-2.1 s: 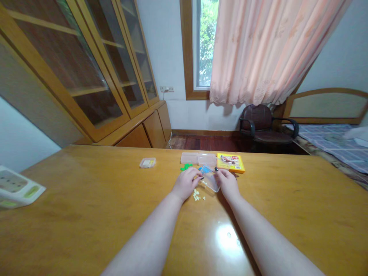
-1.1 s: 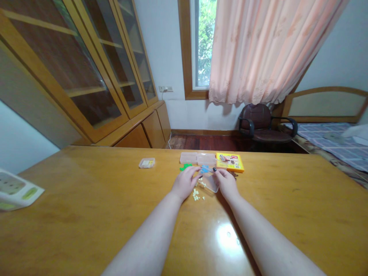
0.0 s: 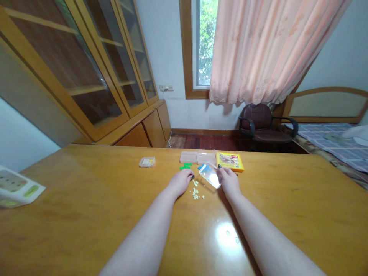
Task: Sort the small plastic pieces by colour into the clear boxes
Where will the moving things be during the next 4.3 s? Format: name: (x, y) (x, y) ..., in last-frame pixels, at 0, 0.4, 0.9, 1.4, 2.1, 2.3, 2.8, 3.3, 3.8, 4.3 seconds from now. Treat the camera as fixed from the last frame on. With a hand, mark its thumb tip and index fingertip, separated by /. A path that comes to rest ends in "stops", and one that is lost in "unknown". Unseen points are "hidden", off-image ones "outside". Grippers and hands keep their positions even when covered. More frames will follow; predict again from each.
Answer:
left hand: (192, 177)/(194, 178) (191, 182)/(193, 182) (192, 176)/(193, 177) (193, 176)/(195, 176) (195, 180)/(195, 181) (194, 175)/(195, 177) (197, 176)/(198, 176) (195, 182)/(202, 183) (201, 188)/(207, 188) (205, 198)/(204, 193)

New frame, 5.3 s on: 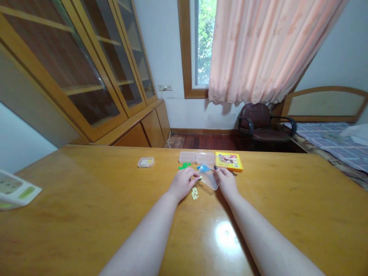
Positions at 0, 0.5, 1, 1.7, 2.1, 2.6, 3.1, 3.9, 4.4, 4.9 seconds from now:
left hand: (199, 178)/(198, 178) (189, 175)/(187, 180) (189, 189)/(189, 188) (187, 188)/(187, 189) (193, 180)/(195, 177) (188, 188)/(189, 188) (188, 185)/(188, 187) (198, 181)/(202, 178) (208, 202)/(208, 201) (210, 200)/(208, 201)

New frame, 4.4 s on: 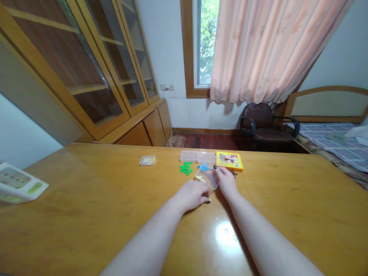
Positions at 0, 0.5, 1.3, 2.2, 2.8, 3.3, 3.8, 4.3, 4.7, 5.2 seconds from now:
left hand: (209, 201)/(208, 199) (211, 198)/(209, 199) (191, 180)/(194, 178) (194, 187)/(199, 187) (193, 184)/(195, 184) (189, 174)/(190, 175) (195, 173)/(197, 173) (199, 180)/(199, 181) (214, 210)/(199, 187) (210, 190)/(199, 176)

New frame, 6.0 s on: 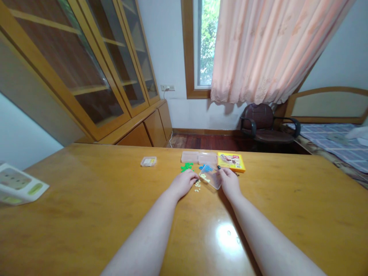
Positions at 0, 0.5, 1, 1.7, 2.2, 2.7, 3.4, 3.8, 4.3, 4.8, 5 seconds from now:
left hand: (196, 180)/(199, 180) (194, 175)/(196, 175) (194, 171)/(197, 168) (198, 181)/(199, 181) (198, 180)/(198, 179) (199, 182)/(199, 181) (196, 176)/(197, 176) (199, 179)/(198, 180) stops

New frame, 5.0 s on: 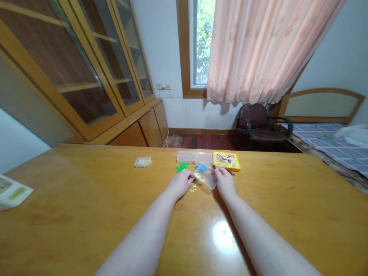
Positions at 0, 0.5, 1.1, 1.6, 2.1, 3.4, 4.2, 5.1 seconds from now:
left hand: (193, 179)/(193, 180) (192, 172)/(195, 169) (189, 177)/(189, 176) (184, 172)/(187, 171) (185, 177)/(189, 176) (188, 174)/(191, 175) (191, 181)/(193, 181) (194, 175)/(196, 172)

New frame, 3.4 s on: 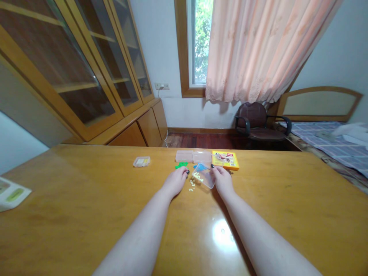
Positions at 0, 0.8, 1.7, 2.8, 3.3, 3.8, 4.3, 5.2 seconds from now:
left hand: (187, 173)/(190, 174) (190, 180)/(192, 180) (193, 174)/(195, 171) (193, 179)/(192, 181) (191, 178)/(192, 180) (190, 176)/(191, 179) (189, 171)/(191, 172) (190, 180)/(192, 179)

